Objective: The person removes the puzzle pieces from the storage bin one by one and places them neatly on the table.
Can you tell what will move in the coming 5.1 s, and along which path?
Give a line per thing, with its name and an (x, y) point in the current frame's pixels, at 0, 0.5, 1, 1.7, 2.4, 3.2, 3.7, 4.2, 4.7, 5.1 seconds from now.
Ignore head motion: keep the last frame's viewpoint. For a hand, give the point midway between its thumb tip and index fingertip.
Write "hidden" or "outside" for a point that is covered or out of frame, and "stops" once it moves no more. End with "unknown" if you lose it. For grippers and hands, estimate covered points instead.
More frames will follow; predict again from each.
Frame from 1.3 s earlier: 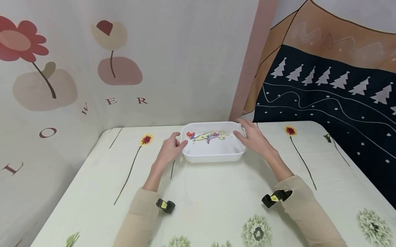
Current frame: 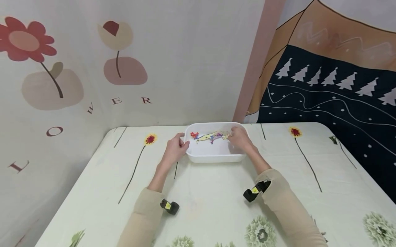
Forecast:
small pale pink puzzle piece: hidden hidden (227, 138) (224, 137) (225, 134) (233, 132) (249, 130) (255, 137) (258, 140) (259, 140)
right hand: (225, 133) (224, 138) (224, 142) (222, 137) (223, 133) (232, 132) (246, 125) (253, 134) (256, 139) (256, 138)

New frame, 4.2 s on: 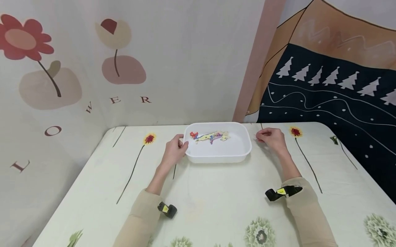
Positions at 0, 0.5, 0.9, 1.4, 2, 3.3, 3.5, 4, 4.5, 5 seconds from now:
right hand: (253, 134) (256, 139) (256, 138) (257, 137) (255, 130) (226, 132) (224, 132) (223, 134) (223, 140) (222, 140)

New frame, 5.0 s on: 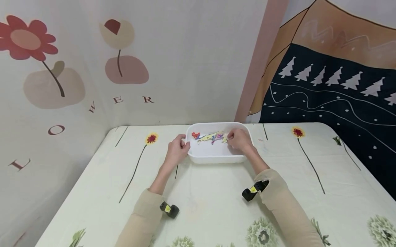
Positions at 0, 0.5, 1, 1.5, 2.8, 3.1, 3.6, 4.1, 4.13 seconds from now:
small pink and gray puzzle piece: (226, 137) (224, 135) (224, 133) (227, 133) (242, 133) (247, 131) (258, 130) (266, 134) (266, 134)
right hand: (224, 140) (222, 138) (222, 134) (224, 135) (238, 132) (244, 129) (254, 128) (262, 132) (263, 133)

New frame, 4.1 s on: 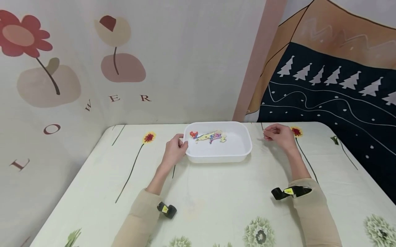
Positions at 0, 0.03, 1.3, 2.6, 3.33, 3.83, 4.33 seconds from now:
right hand: (260, 132) (261, 132) (266, 138) (262, 126) (245, 126) (233, 131) (222, 132)

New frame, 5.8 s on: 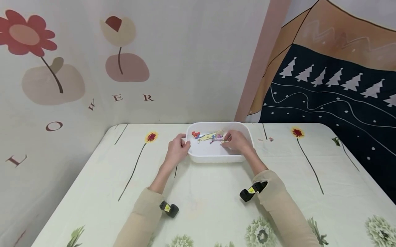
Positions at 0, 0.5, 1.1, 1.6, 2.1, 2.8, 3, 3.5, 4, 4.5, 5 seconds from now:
small yellow puzzle piece: (225, 140) (224, 140) (224, 140) (224, 134) (231, 129) (246, 127) (250, 125) (259, 123) (269, 126) (275, 131) (278, 137)
right hand: (219, 143) (219, 141) (221, 142) (221, 133) (228, 130) (246, 127) (249, 125) (257, 123) (267, 125) (274, 130) (277, 136)

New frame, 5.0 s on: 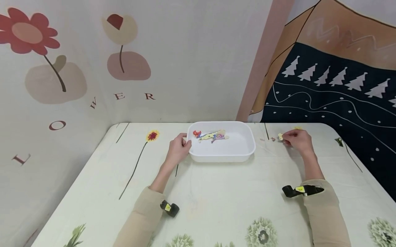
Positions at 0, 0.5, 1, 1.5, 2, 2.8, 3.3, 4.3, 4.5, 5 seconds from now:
right hand: (279, 136) (282, 138) (284, 137) (285, 138) (285, 136) (279, 128) (265, 125) (239, 131) (235, 132) (226, 132)

